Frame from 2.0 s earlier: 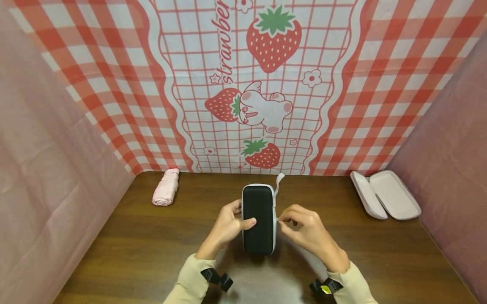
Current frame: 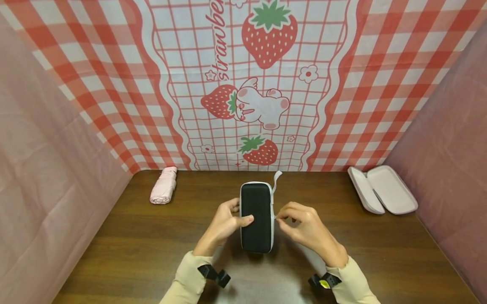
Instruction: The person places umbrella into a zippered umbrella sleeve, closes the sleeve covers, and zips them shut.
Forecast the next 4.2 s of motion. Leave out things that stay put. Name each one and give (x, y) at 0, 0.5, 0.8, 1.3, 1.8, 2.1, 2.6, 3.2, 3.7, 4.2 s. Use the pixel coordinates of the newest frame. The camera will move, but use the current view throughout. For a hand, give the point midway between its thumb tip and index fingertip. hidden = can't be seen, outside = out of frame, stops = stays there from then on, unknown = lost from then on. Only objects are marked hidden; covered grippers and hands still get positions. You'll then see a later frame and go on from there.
right hand: (282, 218) (279, 222) (279, 223) (278, 224) (278, 225) (277, 226) (273, 225) (274, 227) stops

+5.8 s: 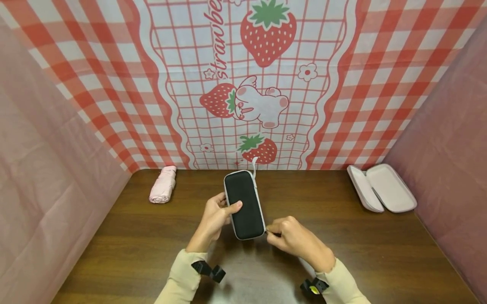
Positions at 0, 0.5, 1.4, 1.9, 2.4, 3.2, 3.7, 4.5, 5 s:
right hand: (275, 236) (272, 235) (274, 237) (274, 239) (271, 242) (265, 238) (273, 232) (265, 215) (266, 215)

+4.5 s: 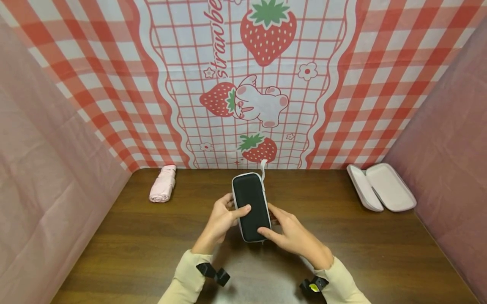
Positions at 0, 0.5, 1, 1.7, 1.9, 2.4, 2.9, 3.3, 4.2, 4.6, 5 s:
black zippered umbrella case: (252, 207) (252, 207) (253, 211) (251, 224) (250, 228) (250, 232) (252, 229) (249, 230) (262, 237) (263, 242) (261, 243)
left hand: (252, 200) (253, 201) (241, 196) (258, 208) (263, 216) (262, 228) (261, 222) (258, 220) (267, 226) stops
right hand: (265, 214) (266, 214) (270, 213) (269, 221) (266, 225) (266, 225) (269, 215) (269, 208) (276, 201) stops

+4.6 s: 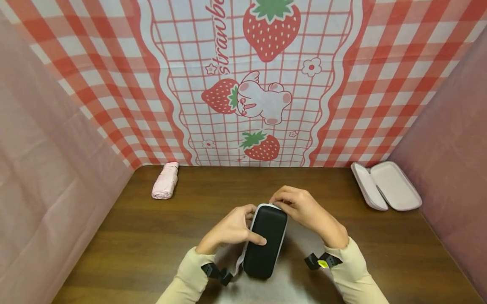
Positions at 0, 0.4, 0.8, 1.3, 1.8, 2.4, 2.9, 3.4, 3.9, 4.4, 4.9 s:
black zippered umbrella case: (265, 241) (263, 241) (253, 233) (255, 235) (260, 242) (261, 245) (260, 245) (257, 241) (255, 233) (255, 229) (257, 225)
left hand: (269, 228) (267, 228) (255, 221) (258, 224) (264, 229) (265, 231) (265, 232) (262, 230) (257, 220) (259, 214) (259, 211)
right hand: (278, 202) (280, 203) (291, 196) (287, 196) (277, 204) (279, 207) (280, 207) (281, 205) (282, 202) stops

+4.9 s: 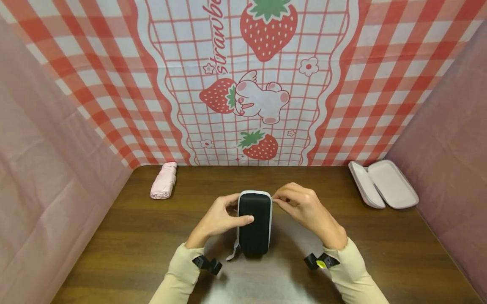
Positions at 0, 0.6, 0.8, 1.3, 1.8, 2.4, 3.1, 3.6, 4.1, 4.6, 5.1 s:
black zippered umbrella case: (255, 224) (256, 223) (254, 225) (253, 223) (252, 222) (251, 219) (248, 216) (246, 215) (243, 211) stops
left hand: (257, 210) (257, 209) (255, 208) (253, 207) (254, 206) (252, 202) (248, 200) (246, 198) (243, 195) stops
right hand: (278, 200) (279, 198) (278, 198) (278, 201) (277, 203) (275, 206) (271, 209) (270, 212) (268, 211) (269, 215) (266, 219)

